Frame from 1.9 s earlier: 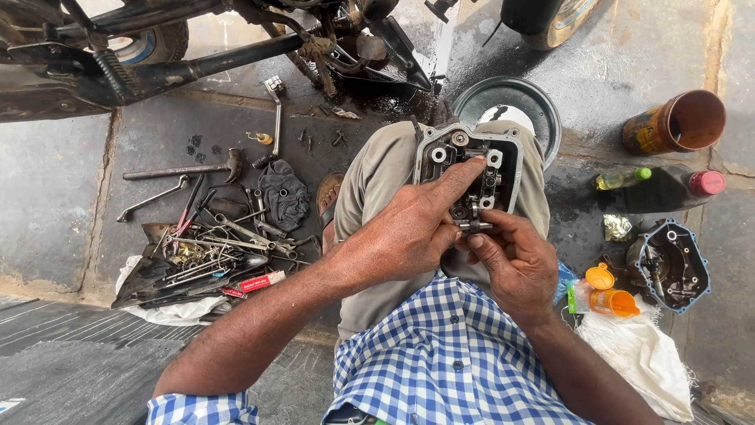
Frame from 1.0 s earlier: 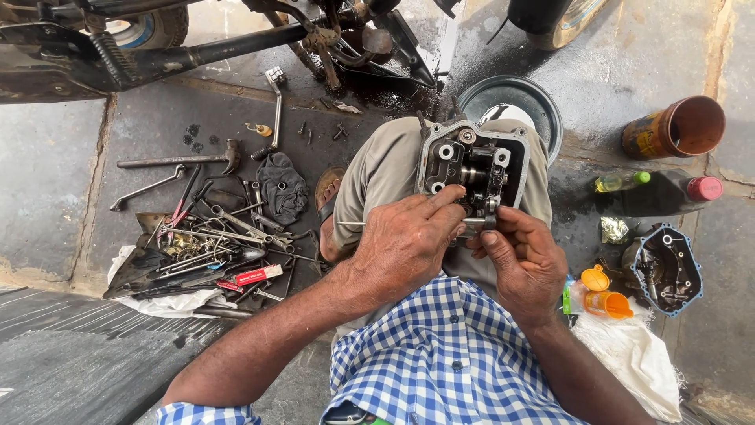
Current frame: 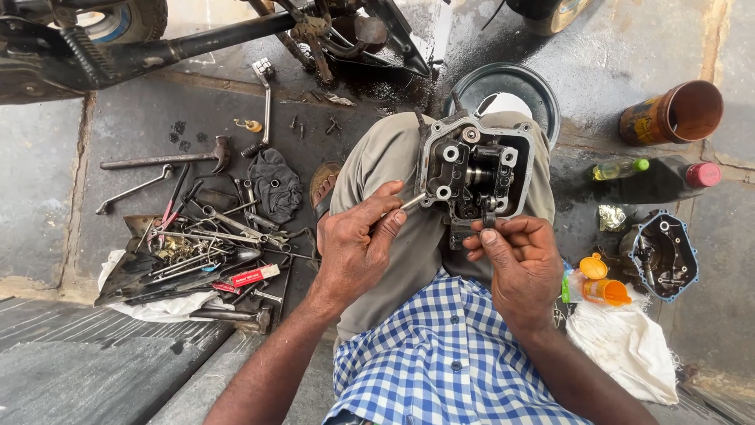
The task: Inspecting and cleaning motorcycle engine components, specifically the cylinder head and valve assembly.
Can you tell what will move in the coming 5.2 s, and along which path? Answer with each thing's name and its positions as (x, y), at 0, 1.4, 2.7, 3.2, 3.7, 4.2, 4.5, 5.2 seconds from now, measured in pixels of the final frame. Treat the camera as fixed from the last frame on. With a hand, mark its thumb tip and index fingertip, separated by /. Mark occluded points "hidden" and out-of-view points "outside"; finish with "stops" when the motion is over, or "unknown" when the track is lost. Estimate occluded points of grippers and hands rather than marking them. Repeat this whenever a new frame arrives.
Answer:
steel rocker shaft on a thin rod: (409, 204) (482, 208) (502, 210) (503, 222) (503, 219) (461, 207) (429, 210) (438, 195)
small metal rocker arm: (490, 213) (502, 204) hidden hidden hidden (493, 220) (491, 214) (476, 241)
left hand: (401, 215)/(401, 207) (470, 213)/(484, 195) (480, 214)/(488, 207) (482, 228)/(486, 219) (479, 228)/(481, 217) (444, 218)/(450, 223) (415, 221)/(426, 224) (464, 228)/(462, 228)
right hand: (493, 235)/(500, 224) (489, 220)/(493, 217) (489, 220)/(496, 214) (488, 226)/(496, 227) (484, 228)/(495, 224) (482, 235)/(494, 232) (480, 233)/(492, 231) (500, 255)/(504, 249)

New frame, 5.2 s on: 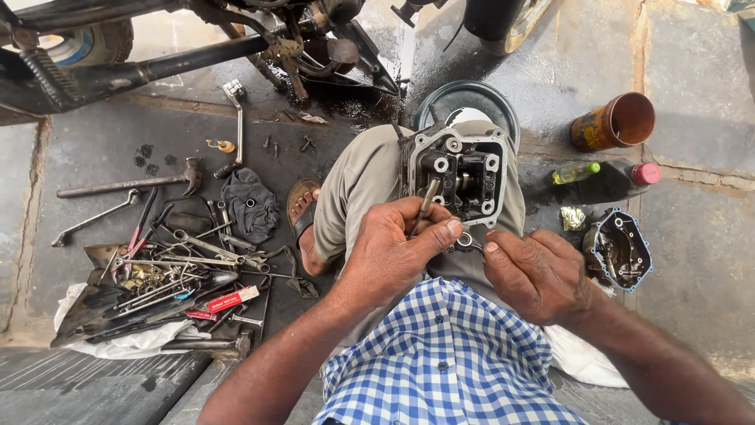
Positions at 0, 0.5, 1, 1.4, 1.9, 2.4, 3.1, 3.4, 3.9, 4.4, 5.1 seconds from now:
steel rocker shaft on a thin rod: (427, 198) (441, 205) (459, 212) (458, 217) (460, 225) (459, 226) (472, 235) (476, 235) (470, 207) (436, 176) (373, 217)
small metal rocker arm: (465, 240) (481, 239) (489, 243) (487, 245) (480, 273) (479, 264) (482, 278) (486, 282) (491, 243) (491, 221) (482, 215)
left hand: (454, 227)/(451, 228) (465, 232)/(470, 235) (476, 236)/(478, 232) (474, 241)/(474, 240) (471, 250)/(473, 257) (470, 254)/(469, 256) (483, 262)/(477, 269) (487, 267)/(484, 276) (482, 234)/(489, 228) (444, 204)/(449, 190) (366, 239)/(373, 215)
right hand: (487, 252)/(492, 244) (522, 268)/(524, 238) (518, 263)/(511, 249) (518, 254)/(518, 249) (515, 294)/(514, 284) (514, 291)/(514, 279) (515, 309)/(521, 300) (528, 334)/(516, 299) (499, 275)/(502, 252) (489, 243)/(495, 240) (474, 233)/(482, 233)

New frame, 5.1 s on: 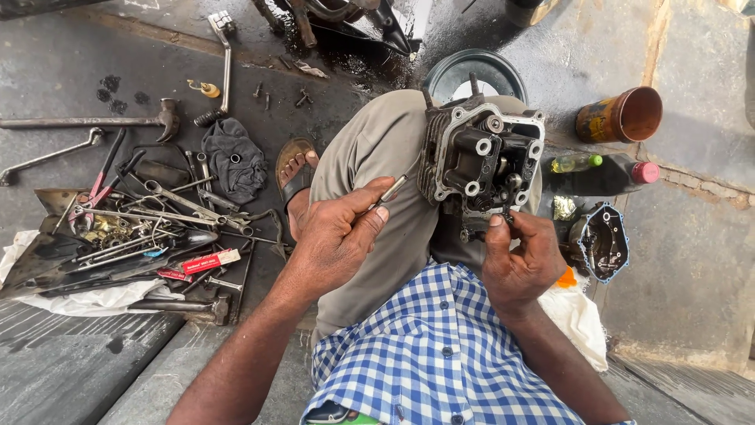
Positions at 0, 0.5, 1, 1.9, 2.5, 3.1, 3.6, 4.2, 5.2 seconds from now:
motorcycle cylinder head: (487, 162) (487, 162) (487, 162) (487, 162) (487, 162) (487, 162) (496, 149) (494, 154) (491, 170)
steel rocker shaft on a thin rod: (390, 191) (399, 202) (300, 182) (213, 174) (340, 169) (412, 124) (437, 89) (455, 65) (452, 87)
small metal rocker arm: (508, 202) (525, 213) (540, 227) (538, 236) (548, 241) (592, 233) (590, 235) (577, 241) (647, 236)
left hand: (381, 215)/(389, 189) (389, 224)/(401, 194) (306, 200)/(329, 191) (228, 195)/(240, 175) (369, 199)/(356, 153) (447, 148)/(424, 108) (462, 103)/(438, 103) (495, 102)/(460, 89) (505, 113)/(449, 110)
right hand: (498, 219)/(506, 220) (524, 239)/(527, 239) (543, 256)/(551, 255) (541, 272)/(552, 268) (552, 265)/(564, 263) (592, 252)/(604, 247) (590, 259)/(599, 259) (583, 260)/(590, 264) (660, 263)/(665, 259)

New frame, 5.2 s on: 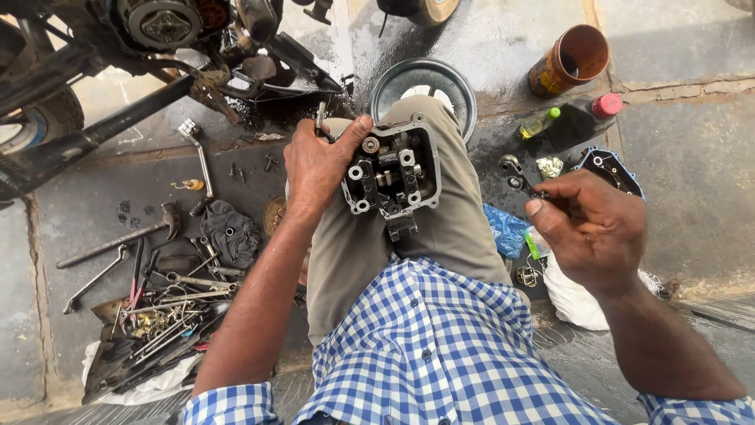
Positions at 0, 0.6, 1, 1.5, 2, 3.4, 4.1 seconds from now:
steel rocker shaft on a thin rod: (320, 118) (308, 119) (366, 156) (456, 146) (263, 192) (258, 217) (289, 207)
small metal rocker arm: (517, 181) (540, 145) (554, 141) (533, 158) (536, 169) (492, 228) (491, 203)
left hand: (367, 122)/(335, 135) (329, 112)/(325, 143) (385, 166)/(388, 140) (482, 154)/(499, 135) (289, 186)/(295, 172) (257, 224)/(264, 229) (287, 216)/(290, 211)
right hand: (537, 201)/(541, 196) (567, 165)/(561, 162) (596, 150)/(582, 146) (570, 174)/(562, 169) (559, 183)/(563, 178) (493, 234)/(498, 230) (527, 179)/(538, 165)

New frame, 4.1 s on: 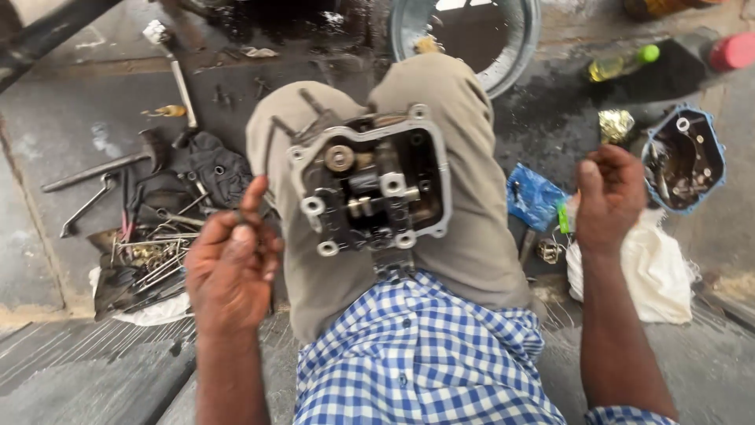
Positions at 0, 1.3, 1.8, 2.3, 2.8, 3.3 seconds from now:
motorcycle cylinder head: (370, 187) hidden (513, 49) (464, 53) (408, 58) (344, 128)
steel rocker shaft on a thin rod: (245, 221) hidden hidden hidden hidden (252, 135)
left hand: (243, 234)/(247, 226) (370, 12)/(395, 16) (364, 154)/(375, 153) (293, 13)/(315, 13) (172, 83)/(184, 89) (251, 139)/(270, 138)

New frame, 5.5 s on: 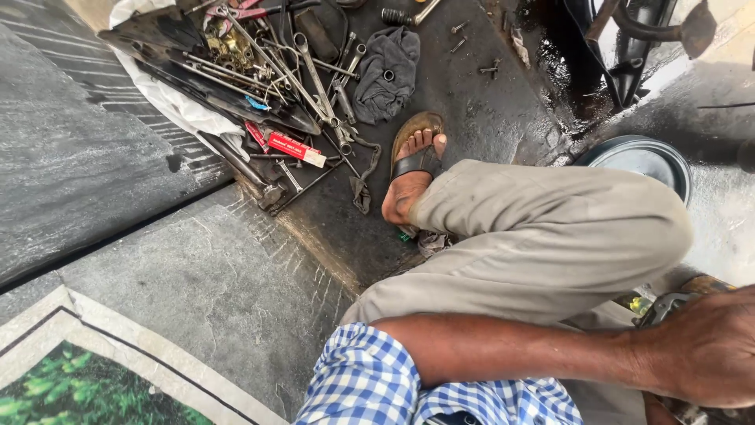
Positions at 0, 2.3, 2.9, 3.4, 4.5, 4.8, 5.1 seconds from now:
motorcycle cylinder head: (672, 309) (672, 210) outside outside outside hidden hidden
steel rocker shaft on a thin rod: hidden outside (707, 192) (691, 169) outside outside outside
left hand: outside outside (711, 210)/(741, 220) (693, 183)/(715, 196) outside outside outside
right hand: (718, 418)/(708, 379) (683, 233)/(698, 226) (706, 35)/outside outside outside outside/(674, 406) (537, 341)/(550, 345)

